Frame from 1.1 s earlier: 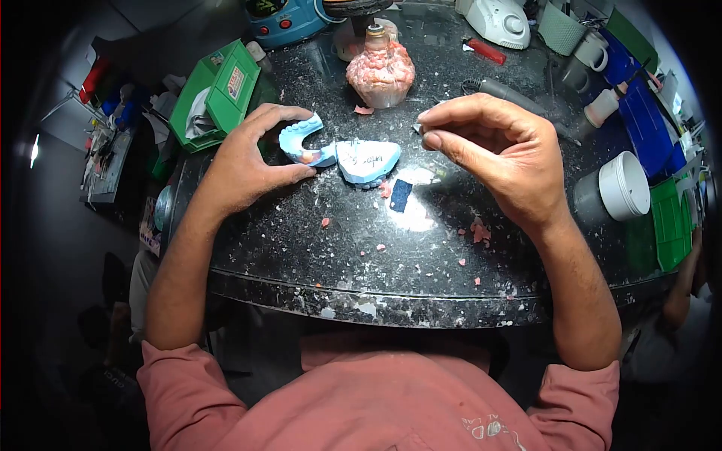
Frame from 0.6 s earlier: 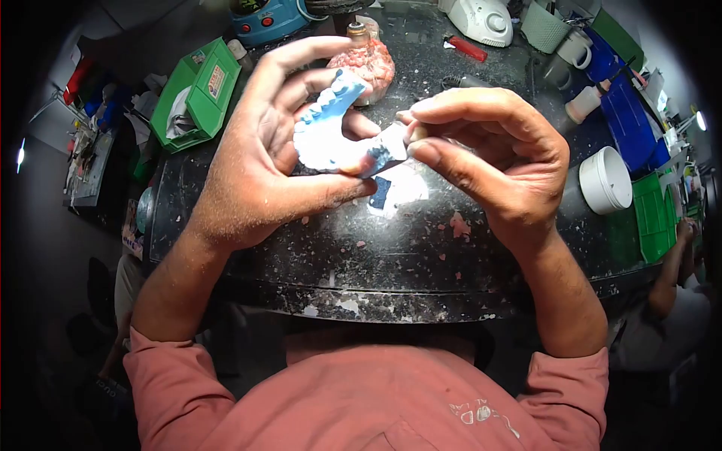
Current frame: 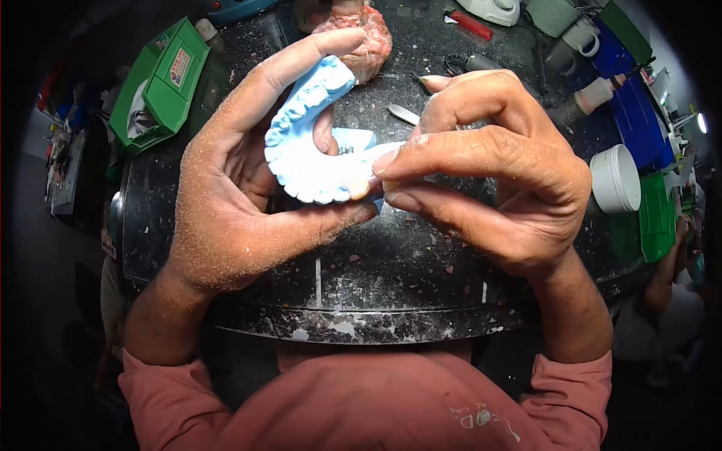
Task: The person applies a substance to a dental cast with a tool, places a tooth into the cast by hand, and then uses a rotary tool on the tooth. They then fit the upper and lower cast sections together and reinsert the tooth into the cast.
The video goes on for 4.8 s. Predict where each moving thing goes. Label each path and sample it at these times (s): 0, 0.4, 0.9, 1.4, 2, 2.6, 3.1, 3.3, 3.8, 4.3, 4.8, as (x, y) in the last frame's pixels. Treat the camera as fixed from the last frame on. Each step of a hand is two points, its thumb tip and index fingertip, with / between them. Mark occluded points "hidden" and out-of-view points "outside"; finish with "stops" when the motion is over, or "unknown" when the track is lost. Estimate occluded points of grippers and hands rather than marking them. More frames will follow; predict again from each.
blue horseshoe-shaped lower dental cast: (309, 152) (324, 159) (324, 160) (334, 164) (318, 165) (327, 180) (329, 196) (330, 199) (337, 197) (316, 194) (343, 202)
small ivory artificial tooth: (404, 172) (382, 189) (384, 189) (384, 196) (382, 190) (391, 159) (365, 161) (363, 162) (364, 158) (363, 151) (370, 161)
left hand: (380, 218)/(341, 37) (383, 227)/(352, 50) (373, 233)/(353, 60) (376, 243)/(367, 85) (369, 220)/(353, 37) (349, 215)/(319, 86) (338, 138)/(373, 150) (343, 144)/(370, 146) (349, 154)/(373, 144) (255, 99)/(373, 142) (341, 137)/(375, 145)
right hand: (412, 201)/(401, 166) (411, 204)/(393, 172) (410, 203)/(396, 175) (410, 204)/(397, 185) (413, 203)/(394, 138) (429, 162)/(399, 105) (400, 163)/(381, 119) (396, 164)/(381, 118) (391, 163)/(383, 113) (399, 176)/(389, 106) (406, 160)/(387, 117)

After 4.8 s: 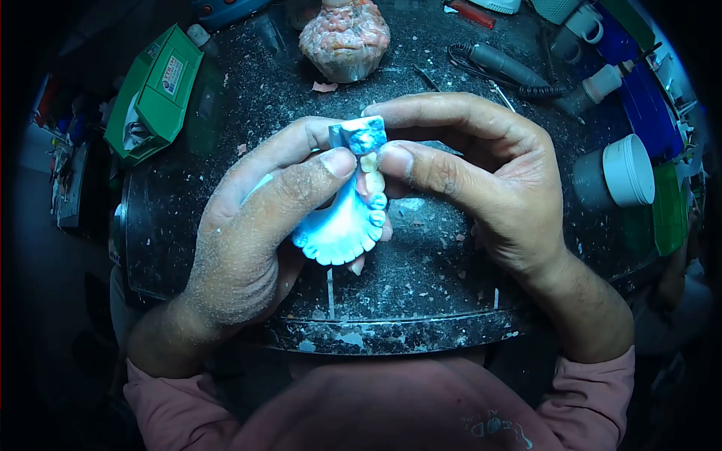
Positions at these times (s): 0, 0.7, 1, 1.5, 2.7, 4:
blue horseshoe-shaped lower dental cast: (341, 212) (354, 214) (356, 187) (352, 182) (384, 195) (412, 215)
small ivory artificial tooth: (369, 163) (372, 160) (370, 143) (432, 102) hidden (399, 135)
left hand: (333, 139)/(375, 145) (350, 159)/(364, 133) (285, 122)/(384, 141) (271, 109)/(393, 124) (269, 112)/(397, 139) (273, 144)/(437, 164)
right hand: (409, 161)/(386, 113) (401, 168)/(384, 128) (405, 162)/(399, 126) (470, 92)/(429, 72) (476, 92)/(443, 57) (433, 150)/(434, 117)

